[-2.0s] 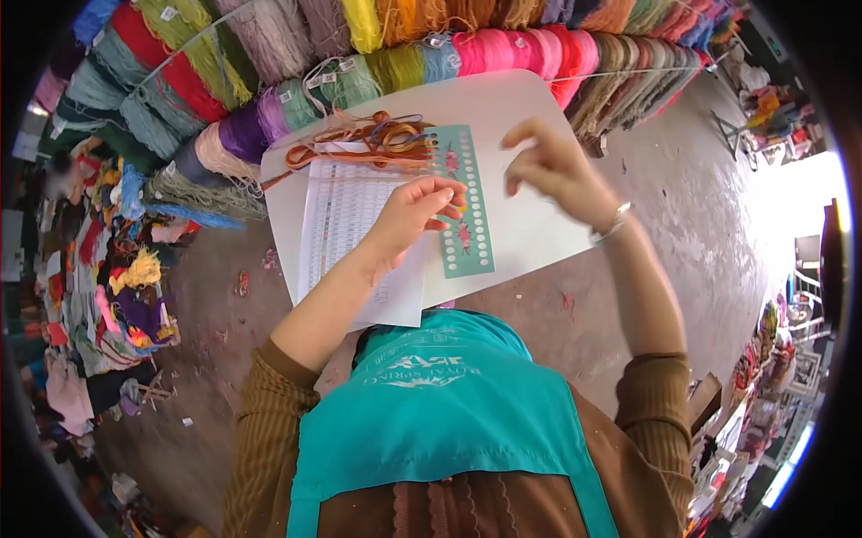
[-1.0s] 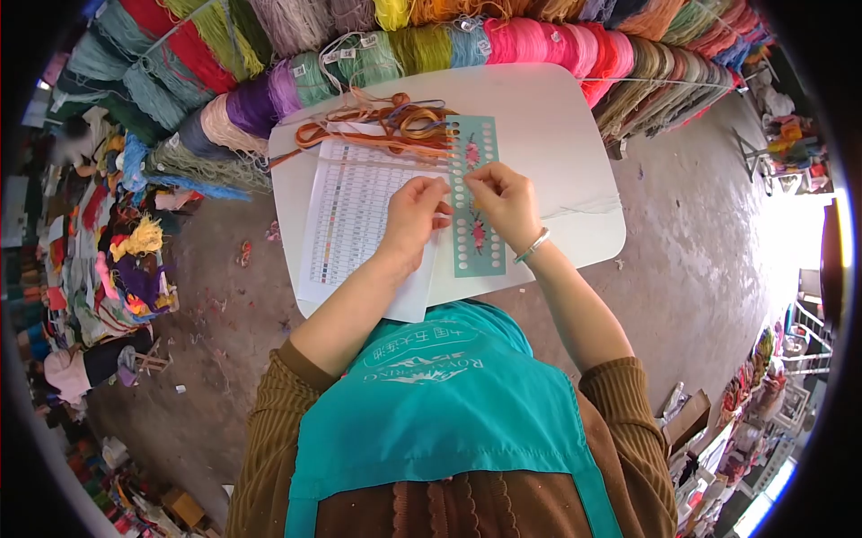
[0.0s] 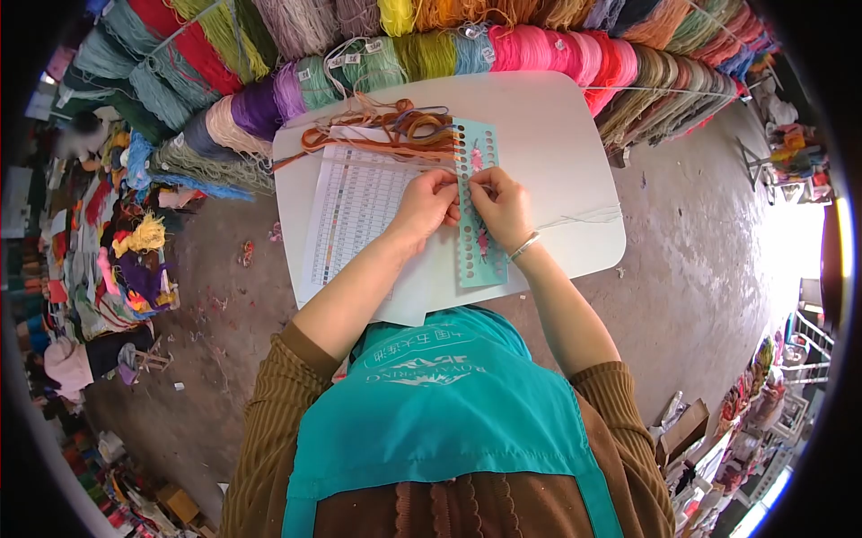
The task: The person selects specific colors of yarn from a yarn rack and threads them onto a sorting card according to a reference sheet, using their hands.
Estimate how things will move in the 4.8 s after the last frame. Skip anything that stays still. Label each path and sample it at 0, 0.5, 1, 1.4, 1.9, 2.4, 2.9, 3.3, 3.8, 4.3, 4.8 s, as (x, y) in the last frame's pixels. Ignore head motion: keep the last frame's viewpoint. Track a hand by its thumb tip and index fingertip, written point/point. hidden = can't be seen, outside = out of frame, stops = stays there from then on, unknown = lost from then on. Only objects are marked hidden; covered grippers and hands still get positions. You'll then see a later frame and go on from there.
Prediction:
teal yarn sorting card: (480, 204) (474, 209) (472, 207) (472, 208) (473, 206) (472, 206) (461, 206) (462, 201) (461, 196) (444, 193) (421, 172)
pale gray-green yarn strand: (463, 180) (476, 190) (469, 172) (360, 165) (376, 170) (376, 170) (376, 170) (376, 170) hidden hidden hidden
left hand: (456, 186)/(461, 188) (462, 194)/(466, 200) (462, 183)/(458, 189) (239, 149)/(233, 163) (343, 223)/(351, 201) (353, 231)/(360, 202) (284, 214)/(283, 206) (170, 199)/(172, 196) (161, 184)/(162, 182) (155, 196)/(153, 197) (151, 196)/(154, 196)
right hand: (471, 188)/(475, 183) (457, 188)/(469, 181) (463, 170)/(467, 173) (462, 179)/(469, 175) (465, 183)/(471, 177) (466, 182)/(470, 179) (456, 199)/(462, 190) (460, 197)/(465, 192) (462, 196)/(467, 192) (440, 173)/(446, 169) (154, 185)/(133, 172)

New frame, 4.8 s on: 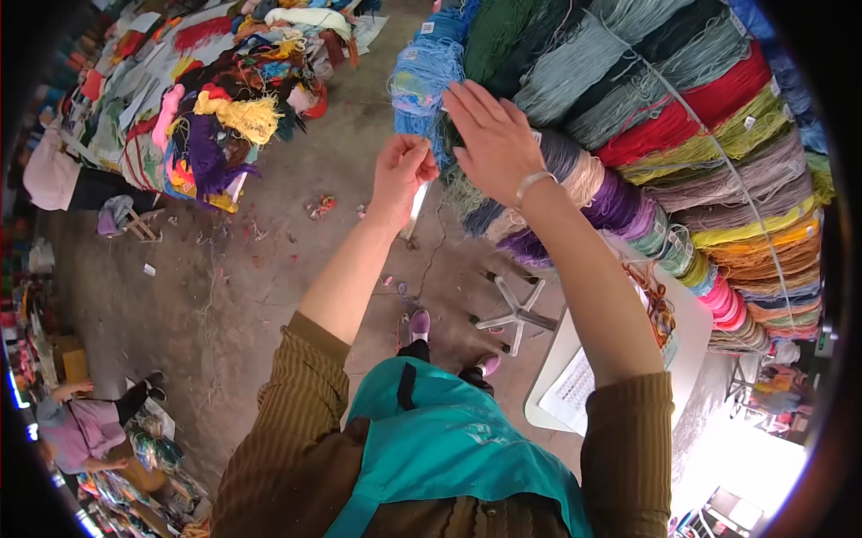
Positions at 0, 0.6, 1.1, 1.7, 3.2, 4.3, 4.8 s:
dark green yarn strand: (434, 145) (337, 244) (364, 211) (422, 148) (468, 340) (734, 423) (732, 497)
left hand: (424, 142)/(424, 145) (297, 279)/(297, 277) (278, 311)/(280, 305) (431, 149)/(426, 144) (454, 355)/(448, 358) (703, 403)/(693, 407) (681, 456)/(683, 451)
right hand: (463, 147)/(452, 96) (458, 148)/(446, 92) (454, 152)/(446, 91) (456, 151)/(445, 89) (471, 375)/(450, 330) unknown

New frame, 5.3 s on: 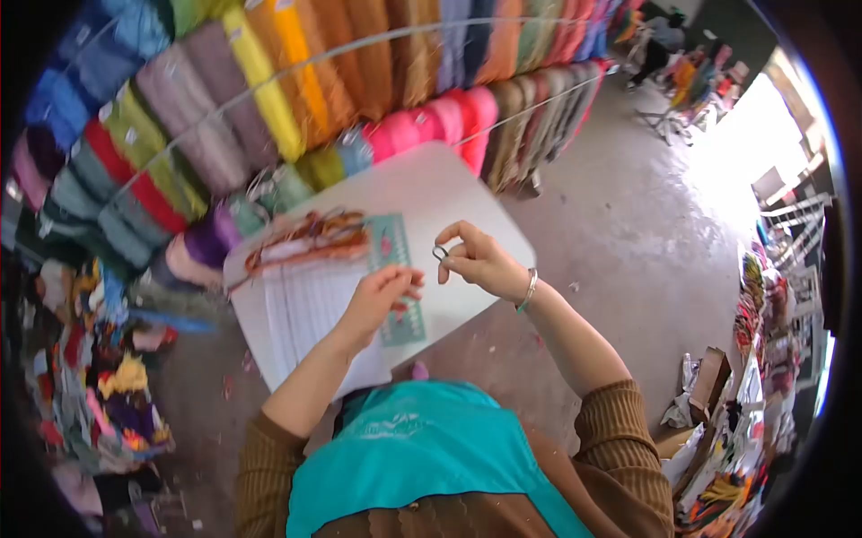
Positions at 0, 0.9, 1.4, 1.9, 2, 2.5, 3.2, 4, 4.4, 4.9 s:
dark green yarn strand: (440, 253) (390, 272) (386, 273) (384, 276) (379, 278) (387, 278) (333, 277) (311, 270) stops
left hand: (407, 277)/(420, 276) (357, 280)/(365, 277) (372, 274)/(377, 273) (371, 276)/(373, 282) (361, 278)/(364, 283) (365, 280)/(373, 287) (278, 273)/(273, 289) (288, 324)/(290, 305) stops
right hand: (450, 259)/(441, 242) (386, 268)/(388, 266) (385, 272)/(386, 267) (382, 276)/(385, 271) (380, 277)/(385, 271) (373, 274)/(383, 269) (376, 266)/(382, 262) (377, 283)/(377, 268) stops

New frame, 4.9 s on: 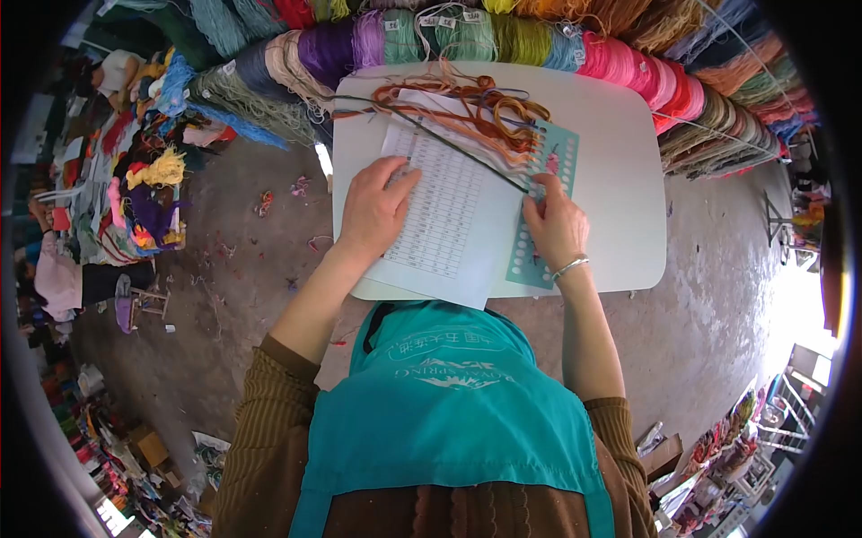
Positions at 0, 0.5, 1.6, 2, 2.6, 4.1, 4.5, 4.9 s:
olive green yarn strand: hidden hidden hidden (216, 115) (208, 104) (248, 231) (284, 227) (353, 220)
left hand: (403, 196)/(418, 174) (404, 197)/(418, 175) (216, 103)/(214, 104) (214, 109)/(213, 111) (216, 93)/(212, 93) (243, 326)/(242, 326) (306, 355)/(302, 354) (473, 317)/(473, 314)
right hand: (530, 201)/(539, 185) (530, 201)/(538, 185) (529, 192)/(540, 178) (531, 192)/(543, 179) (529, 191)/(540, 177) (525, 193)/(537, 178) (532, 201)/(537, 183) (443, 351)/(446, 250)

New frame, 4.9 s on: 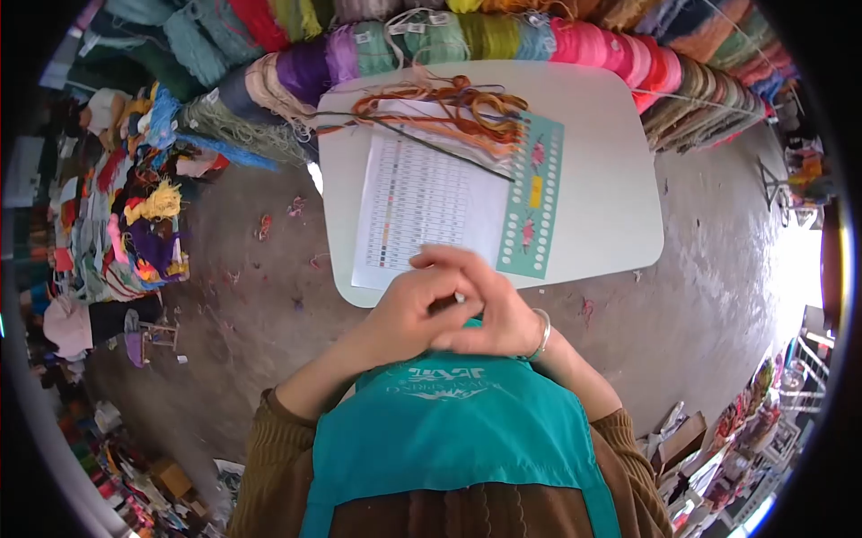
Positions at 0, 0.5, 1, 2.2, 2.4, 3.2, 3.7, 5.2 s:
olive green yarn strand: (359, 231) (520, 205) (520, 189) (530, 185) (523, 178) (417, 143) stops
left hand: (469, 310)/(469, 307) (510, 209)/(516, 208) (513, 195)/(516, 186) (524, 189)/(519, 189) (508, 169)/(506, 182) (359, 213)/(366, 192) (389, 215)/(396, 191) (391, 214)/(399, 183)
right hand: (441, 345)/(434, 246) (536, 214)/(535, 209) (531, 193)/(532, 189) (527, 181)/(528, 178) (530, 175)/(530, 176) (524, 191)/(527, 182) (516, 204)/(519, 193) (509, 222)/(511, 189)

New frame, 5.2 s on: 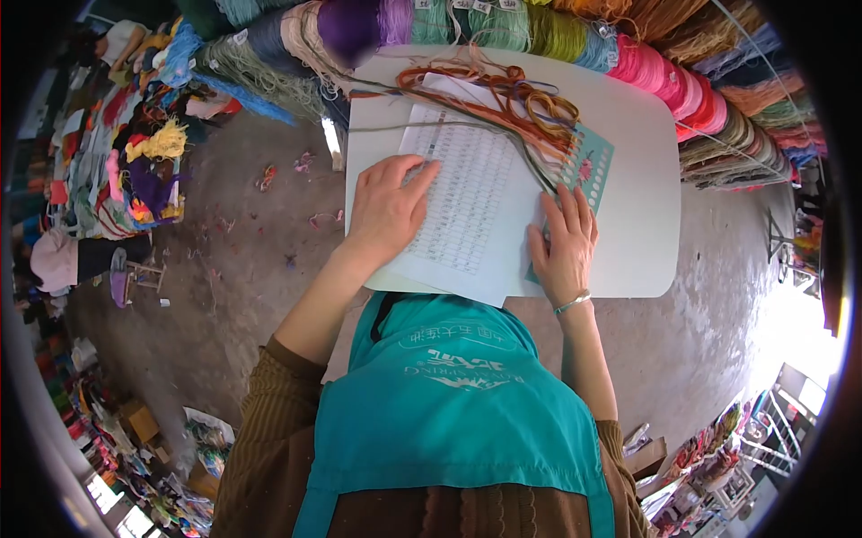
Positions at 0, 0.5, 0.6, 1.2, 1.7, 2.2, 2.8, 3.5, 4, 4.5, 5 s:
left hand: (421, 197)/(437, 167) (422, 193)/(439, 166) (422, 193)/(439, 168) (423, 194)/(439, 169) (422, 194)/(442, 170) (423, 197)/(445, 173) (406, 176)/(415, 162) (263, 34)/(273, 9) (273, 37)/(282, 10) unknown
right hand: (539, 230)/(548, 197) (542, 228)/(551, 196) (541, 228)/(551, 196) (541, 228)/(551, 196) (541, 228)/(551, 196) (542, 228)/(551, 197) (542, 229)/(550, 197) (298, 72)/(304, 67) (304, 52)/(310, 50) (299, 55)/(301, 57) (296, 50)/(298, 51)

